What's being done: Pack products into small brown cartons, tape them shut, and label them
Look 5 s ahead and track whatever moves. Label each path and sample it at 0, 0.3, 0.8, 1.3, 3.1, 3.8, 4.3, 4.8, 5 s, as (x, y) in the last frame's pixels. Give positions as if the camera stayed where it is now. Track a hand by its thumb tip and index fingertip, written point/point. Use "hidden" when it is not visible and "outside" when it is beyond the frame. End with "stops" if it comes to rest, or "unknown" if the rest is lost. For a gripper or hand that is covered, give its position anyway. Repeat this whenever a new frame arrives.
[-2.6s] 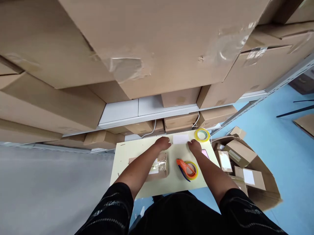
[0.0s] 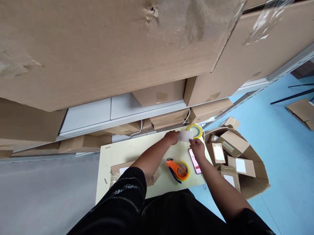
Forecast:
white adhesive label: (185, 136) (173, 136) (173, 137) (172, 136) hidden (107, 172) (90, 204) (106, 195) (99, 208)
stack of white labels: (186, 136) (174, 136) (174, 137) (173, 137) (175, 137) (169, 144) stops
left hand: (177, 140)/(179, 133) (164, 132)/(166, 131) (168, 143)/(168, 142) (168, 144)/(168, 144) unknown
right hand: (190, 138)/(191, 143) (174, 142)/(174, 140) (180, 140)/(181, 140) (179, 138)/(180, 141) (169, 142)/(166, 134) (106, 184)/(117, 178) (87, 217)/(105, 205) (113, 201)/(124, 194) (101, 222)/(104, 207)

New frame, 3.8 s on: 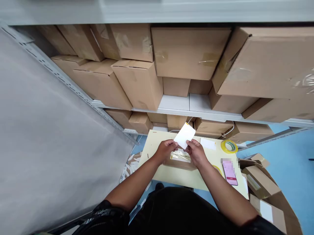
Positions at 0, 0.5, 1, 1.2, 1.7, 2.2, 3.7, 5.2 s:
white adhesive label: (184, 135) (176, 147) (183, 148) (183, 151) (180, 152) (180, 151) (174, 149) (181, 150)
left hand: (178, 143)/(178, 146) (166, 150)/(167, 152) (176, 152)/(176, 154) (181, 152)/(181, 154) (181, 149)/(181, 152) (180, 149)/(180, 153) (118, 161)/(116, 162) (171, 155)/(170, 158)
right hand: (186, 141)/(187, 143) (178, 151)/(182, 153) (187, 153)/(190, 154) (188, 157)/(189, 150) (182, 153)/(180, 152) (181, 153)/(179, 151) (181, 145)/(181, 146) (191, 157)/(191, 160)

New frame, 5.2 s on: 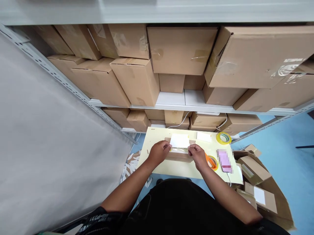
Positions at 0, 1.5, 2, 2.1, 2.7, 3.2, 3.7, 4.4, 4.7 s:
small taped brown carton: (180, 151) (180, 151) (180, 151) (180, 151) (180, 151) (180, 151) (180, 151) (177, 149) (177, 145)
white adhesive label: (180, 141) (180, 150) (177, 150) (177, 150) (175, 151) (176, 151) (176, 151) (175, 146) (176, 142)
left hand: (170, 146)/(170, 149) (177, 151)/(177, 154) (165, 148)/(166, 151) (165, 149)/(166, 151) (166, 148)/(166, 147) (169, 153)/(172, 146) (167, 151)/(171, 143) (162, 150)/(162, 144) (159, 145)/(161, 138)
right hand: (189, 147)/(189, 150) (187, 154)/(186, 154) (187, 155)/(186, 153) (186, 155)/(186, 152) (186, 159)/(184, 150) (184, 157)/(183, 150) (182, 156)/(183, 151) (188, 156)/(192, 149) (188, 155)/(195, 146)

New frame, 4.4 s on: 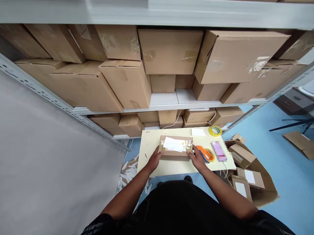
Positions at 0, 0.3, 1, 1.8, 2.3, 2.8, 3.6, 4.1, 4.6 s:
small taped brown carton: (176, 147) (176, 143) (214, 147) (266, 156) (277, 168) (266, 163) (261, 173) stops
white adhesive label: (174, 144) (175, 140) (223, 147) (289, 152) (304, 163) (295, 159) hidden hidden hidden
left hand: (161, 151)/(161, 145) (159, 146)/(159, 139) (206, 150)/(203, 141) (264, 144)/(263, 140) (278, 151)/(277, 147) unknown
right hand: (188, 151)/(190, 144) (189, 150)/(193, 141) (244, 164)/(246, 152) (312, 177)/outside outside outside (296, 167)/(288, 165) (275, 156)/(268, 153) unknown

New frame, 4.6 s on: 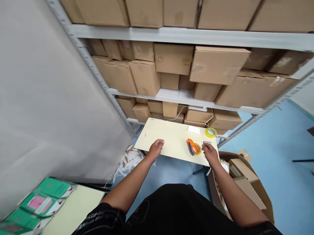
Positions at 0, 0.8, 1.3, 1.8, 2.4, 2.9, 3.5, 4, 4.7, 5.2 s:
green product box with pink picture: (12, 230) (12, 230) (12, 230) outside outside outside outside (35, 213) (159, 127) (162, 123)
left hand: (163, 142)/(164, 142) (115, 165)/(117, 165) (76, 231)/(79, 227) outside outside outside outside (78, 208)/(77, 188) (158, 140)/(159, 128) (161, 133)/(164, 126)

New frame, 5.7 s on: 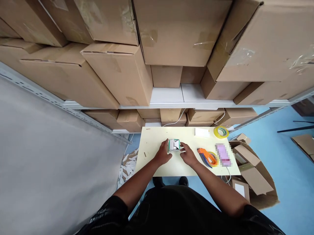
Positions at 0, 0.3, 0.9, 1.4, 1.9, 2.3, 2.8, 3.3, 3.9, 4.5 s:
green product box with pink picture: (174, 146) (174, 144) (174, 145) (175, 145) (174, 150) (174, 147) (182, 144) (174, 150) stops
white bottle: hidden hidden hidden hidden (178, 148) (179, 145) (176, 149) (190, 141) (185, 146) (180, 147)
left hand: (171, 155)/(169, 139) (173, 148)/(175, 140) (165, 147)/(168, 141) (177, 150)/(173, 145) (178, 152)/(172, 145) (174, 146)/(172, 138) (166, 140)/(167, 131) (192, 144)/(178, 128) (186, 147)/(184, 139) (178, 147)/(180, 142)
right hand: (181, 153)/(179, 143) (177, 149)/(175, 140) (180, 147)/(179, 143) (180, 150)/(178, 145) (176, 156)/(177, 142) (178, 154)/(177, 141) (190, 146)/(187, 141) (195, 150)/(190, 140) (192, 153)/(183, 146) (185, 156)/(176, 150)

